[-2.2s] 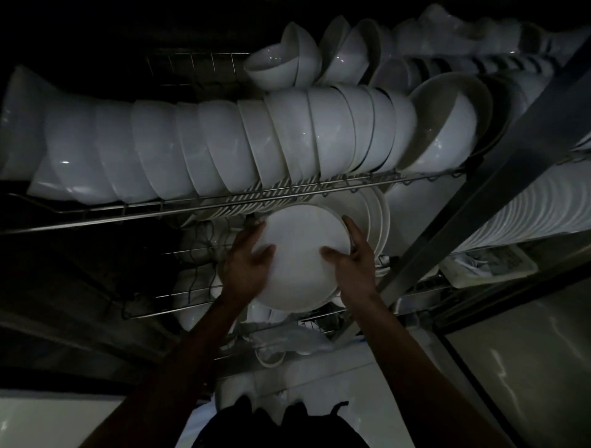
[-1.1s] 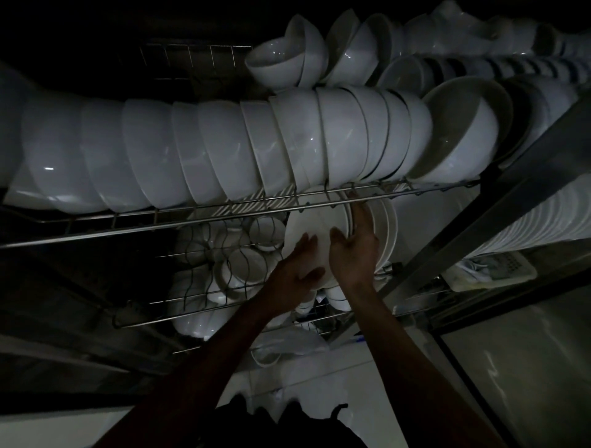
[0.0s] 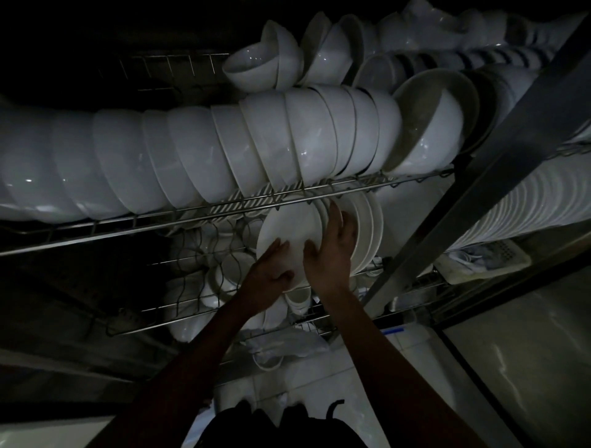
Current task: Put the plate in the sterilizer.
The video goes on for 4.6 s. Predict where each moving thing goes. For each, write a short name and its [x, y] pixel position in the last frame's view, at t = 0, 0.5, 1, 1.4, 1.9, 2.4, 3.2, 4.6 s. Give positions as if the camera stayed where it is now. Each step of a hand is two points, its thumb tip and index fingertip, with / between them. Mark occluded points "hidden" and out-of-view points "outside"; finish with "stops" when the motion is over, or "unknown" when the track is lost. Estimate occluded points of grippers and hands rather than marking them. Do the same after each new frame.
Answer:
left hand: [291, 276]/[285, 245] [290, 271]/[284, 246] [285, 280]/[284, 258] [275, 289]/[280, 272] [282, 328]/[286, 323] outside unknown
right hand: [310, 246]/[334, 207] [309, 251]/[330, 215] [314, 253]/[327, 225] [308, 268]/[319, 240] [324, 343]/[334, 321] outside unknown

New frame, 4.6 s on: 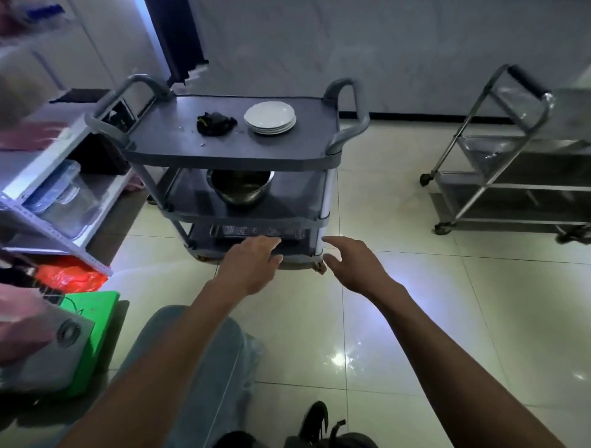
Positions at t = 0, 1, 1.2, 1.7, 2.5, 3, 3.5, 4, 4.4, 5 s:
stack of white plates: [270, 117] [270, 117] [270, 117] [270, 117] [271, 118] [271, 118] [271, 110] [281, 101] [310, 103] [390, 158]
left hand: [281, 253]/[277, 235] [270, 152]/[268, 145] [267, 142]/[266, 135] [264, 125]/[261, 119] [259, 117]/[256, 110] [261, 117]/[258, 105] [259, 109]/[255, 96] [271, 101]/[272, 89] [302, 100]/[304, 86] [383, 148]/[394, 129]
right hand: [326, 255]/[323, 237] [295, 154]/[293, 147] [293, 144]/[292, 137] [289, 124]/[290, 119] [283, 117]/[289, 115] [281, 119]/[290, 115] [278, 108]/[292, 107] [289, 99]/[307, 88] [322, 100]/[343, 93] [400, 165]/[436, 165]

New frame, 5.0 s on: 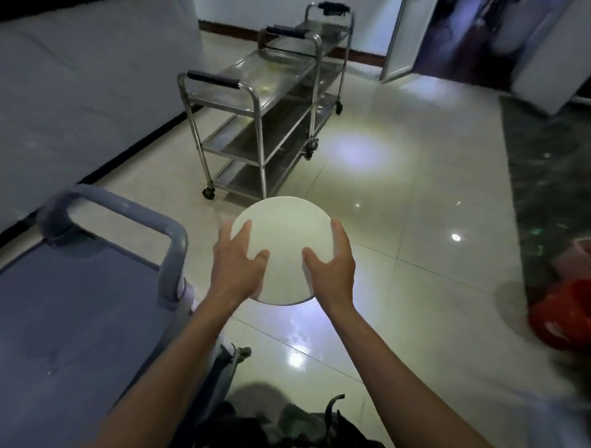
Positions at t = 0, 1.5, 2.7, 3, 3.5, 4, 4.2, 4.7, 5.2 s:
stack of white plates: [284, 250] outside outside hidden hidden hidden hidden hidden hidden
left hand: [263, 247]/[245, 218] outside unknown
right hand: [307, 250]/[333, 220] outside unknown

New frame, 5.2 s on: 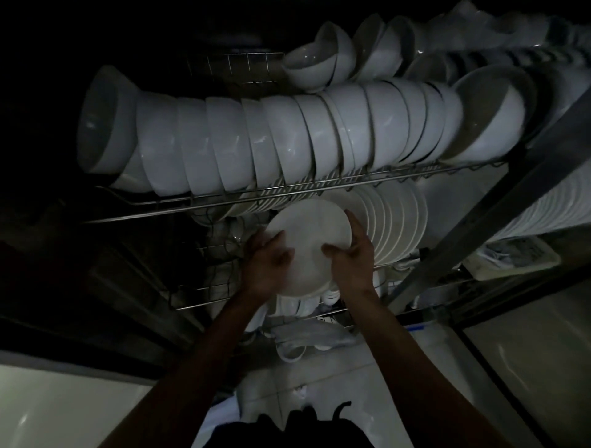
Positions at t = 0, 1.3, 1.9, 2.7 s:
stack of white plates: [307, 248] [313, 234] stops
left hand: [292, 254]/[282, 237] [311, 260]/[306, 239] [302, 260]/[298, 240] [300, 262]/[295, 243]
right hand: [325, 251]/[345, 215] [331, 231]/[342, 191] [321, 239]/[343, 200] [322, 241]/[323, 209]

